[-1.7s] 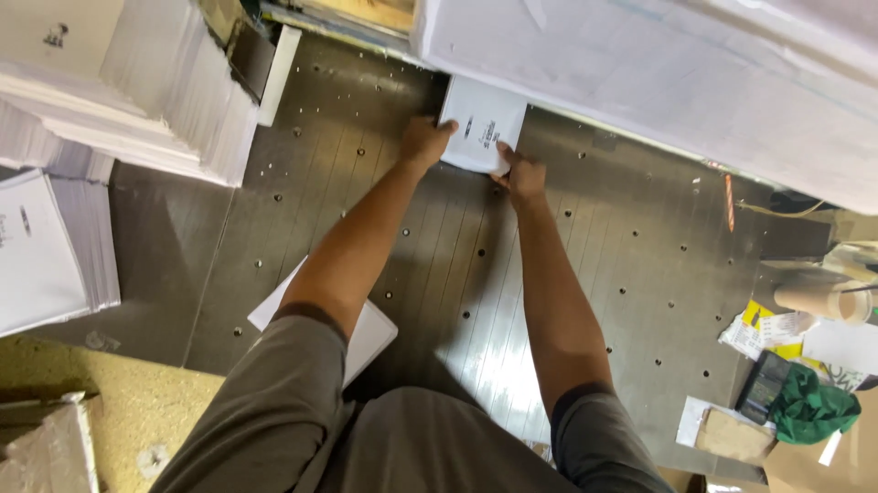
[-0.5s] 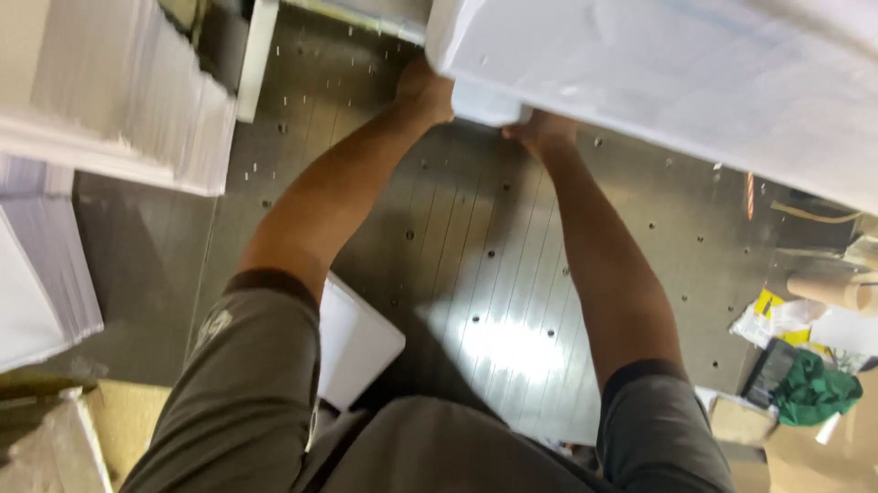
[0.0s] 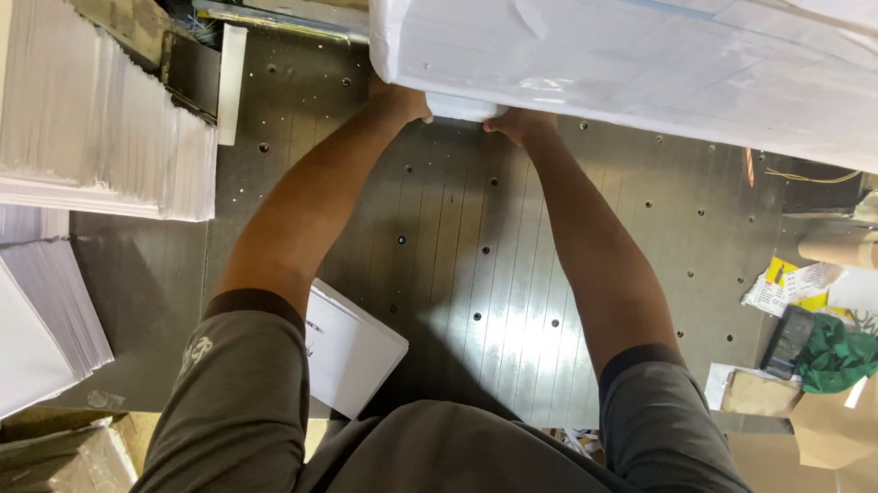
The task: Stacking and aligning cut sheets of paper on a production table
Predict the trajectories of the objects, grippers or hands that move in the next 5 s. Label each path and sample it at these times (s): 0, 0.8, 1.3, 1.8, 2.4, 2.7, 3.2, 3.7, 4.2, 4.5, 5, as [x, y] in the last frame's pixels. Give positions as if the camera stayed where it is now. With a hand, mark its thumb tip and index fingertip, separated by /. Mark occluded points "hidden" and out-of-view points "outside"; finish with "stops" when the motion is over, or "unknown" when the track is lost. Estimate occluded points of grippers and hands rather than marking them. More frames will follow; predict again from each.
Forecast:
small cut paper stack with title page: [462, 105] [471, 91] [471, 91] [471, 91] [471, 91] [471, 91] [471, 91] [471, 91] [471, 91] [443, 86] [438, 307]
left hand: [432, 107]/[424, 83] [347, 398]/[337, 411] [309, 390]/[311, 407] [314, 387]/[311, 394] [311, 385]/[309, 398] [311, 385]/[308, 400] [309, 394]/[305, 398] [308, 398]/[270, 396] [313, 394]/[273, 400] [315, 394]/[272, 402] [359, 446]/[328, 410]
right hand: [493, 115]/[520, 83] [580, 331]/[607, 347] [692, 397]/[656, 412] [706, 413]/[665, 415] [702, 409]/[663, 418] [706, 414]/[667, 422] [698, 411]/[672, 426] [472, 190]/[470, 168] [550, 111]/[538, 119] [475, 91]/[504, 69] [464, 259]/[450, 225]

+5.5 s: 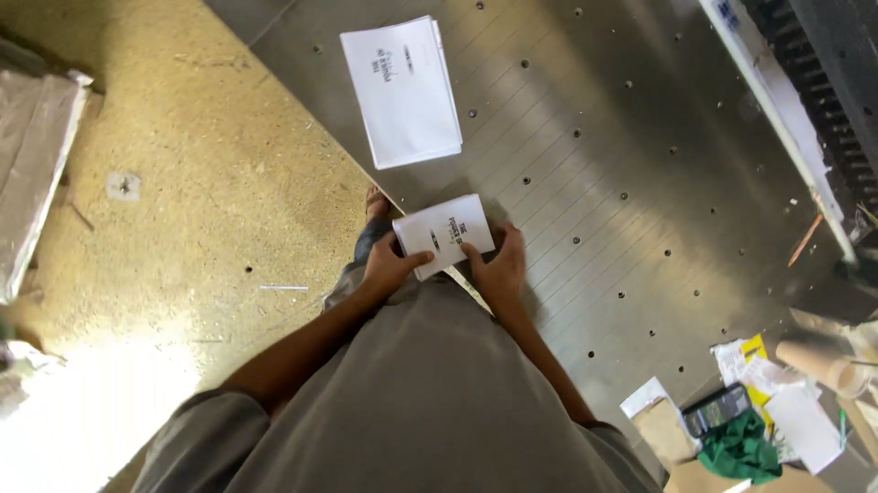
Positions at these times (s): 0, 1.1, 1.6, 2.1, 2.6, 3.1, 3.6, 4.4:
small cut paper stack with title page: [444, 234] [487, 248] [494, 239] [247, 234] outside outside outside outside
left hand: [437, 259]/[414, 241] [452, 251]/[450, 187] [471, 240]/[462, 200] [258, 236]/[264, 216] outside outside outside outside
right hand: [468, 243]/[496, 226] [491, 255]/[525, 202] [496, 251]/[521, 219] [273, 237]/[281, 189] outside outside outside outside

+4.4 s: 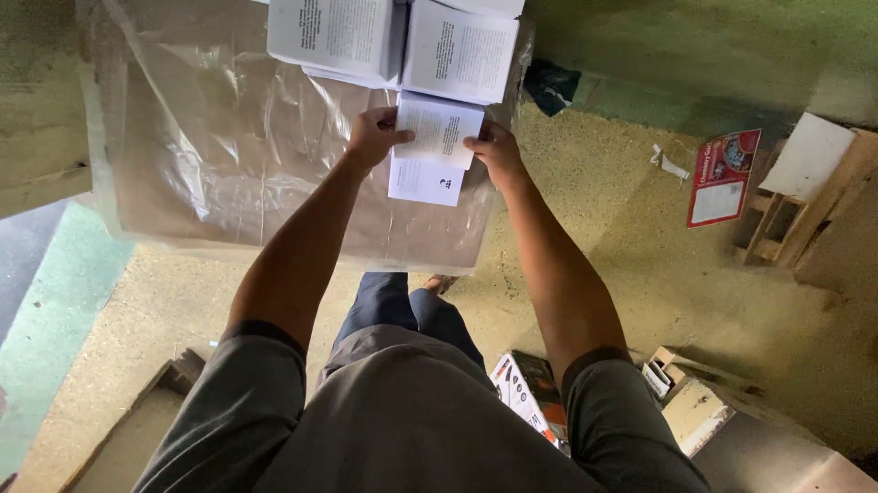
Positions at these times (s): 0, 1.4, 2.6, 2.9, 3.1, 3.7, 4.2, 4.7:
small cut paper stack with title page: [438, 131] [450, 104] stops
left hand: [422, 137]/[406, 113] [391, 312]/[364, 286] outside outside outside outside outside outside
right hand: [453, 136]/[465, 126] [451, 426]/[444, 440] outside outside outside outside outside outside

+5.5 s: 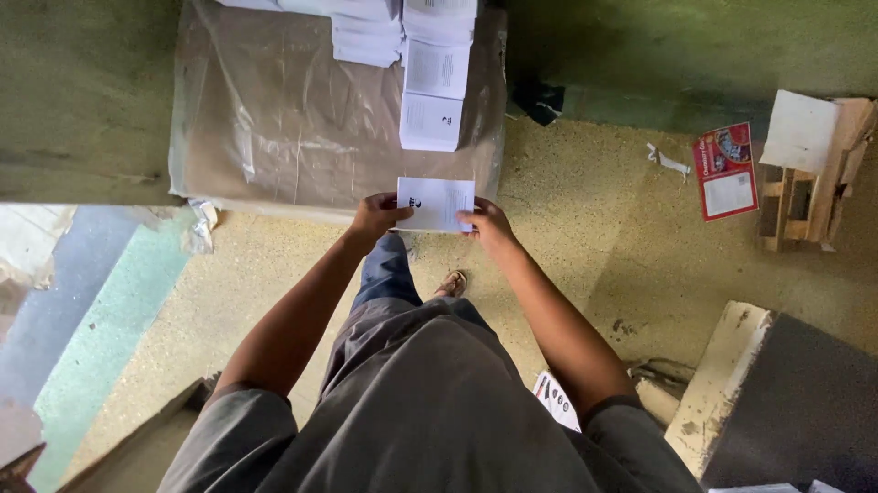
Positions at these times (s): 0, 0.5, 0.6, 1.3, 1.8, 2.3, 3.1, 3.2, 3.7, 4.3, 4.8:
small cut paper stack with icon and text: [436, 204] [433, 127] [439, 121] [430, 119] [430, 119] [430, 119] hidden hidden hidden hidden hidden
thick stack of white title sheets: outside outside outside outside outside outside [723, 483] [731, 492] outside outside outside
left hand: [419, 214]/[409, 197] [425, 135]/[410, 122] [427, 134]/[409, 119] [372, 171]/[377, 152] [354, 240]/[360, 245] [549, 406]/[545, 391] outside/[720, 486] outside outside outside outside
right hand: [454, 216]/[465, 200] [451, 130]/[461, 125] [453, 128]/[466, 124] [475, 204]/[473, 210] [446, 442]/[437, 448] outside outside outside outside outside outside

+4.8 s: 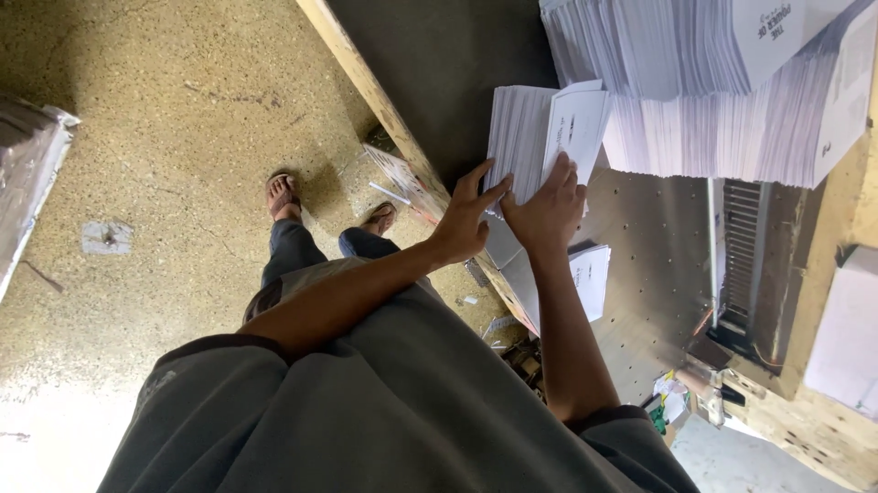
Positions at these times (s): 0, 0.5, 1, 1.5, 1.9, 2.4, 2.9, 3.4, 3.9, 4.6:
thick batch of white title sheets: [569, 137] [567, 143] [576, 142] [573, 147] [574, 143] [571, 147] [582, 149] [582, 185] [579, 282] [569, 338]
thin stack of white title sheets: [589, 282] [589, 282] [589, 282] [589, 282] [589, 282] [589, 282] [589, 282] [589, 282] [589, 282] [572, 341]
left hand: [483, 224]/[511, 179] [488, 223]/[521, 182] [527, 191]/[534, 167] [530, 179]/[529, 161] [539, 186]/[546, 174] [533, 180]/[536, 170] [584, 177]/[533, 157] [582, 229]/[563, 193] [593, 327]/[568, 302] [571, 358]/[548, 329]
right hand: [509, 186]/[563, 154] [528, 185]/[573, 160] [539, 191]/[580, 170] [540, 189]/[578, 166] [543, 190]/[579, 166] [546, 190]/[581, 167] [539, 203]/[579, 164] [601, 239]/[632, 219] [598, 301]/[603, 283] [599, 357]/[576, 342]

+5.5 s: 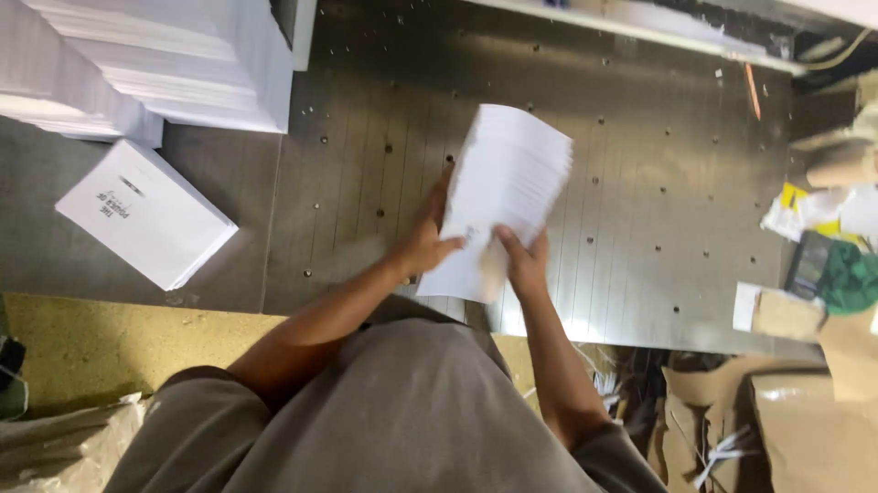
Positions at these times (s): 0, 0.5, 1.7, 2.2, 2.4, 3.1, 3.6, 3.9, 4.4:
thick batch of white title sheets: [497, 203] [509, 221] [555, 212] [524, 236] [538, 210] [535, 213] [555, 267] [530, 218] [562, 271]
thin stack of white title sheets: [497, 203] [508, 221] [554, 211] [523, 235] [537, 210] [534, 213] [551, 249] [529, 217] [559, 252]
left hand: [463, 236]/[452, 165] [490, 254]/[465, 201] [527, 261]/[491, 197] [508, 275]/[483, 217] [520, 254]/[483, 192] [530, 223]/[490, 174] [526, 303]/[502, 236] [519, 258]/[485, 202] [529, 300]/[513, 234]
right hand: [497, 220]/[515, 205] [517, 241]/[536, 213] [550, 245]/[575, 202] [523, 260]/[538, 230] [541, 230]/[551, 208] [532, 222]/[542, 204] [572, 306]/[602, 220] [536, 245]/[548, 212] [568, 291]/[598, 220]

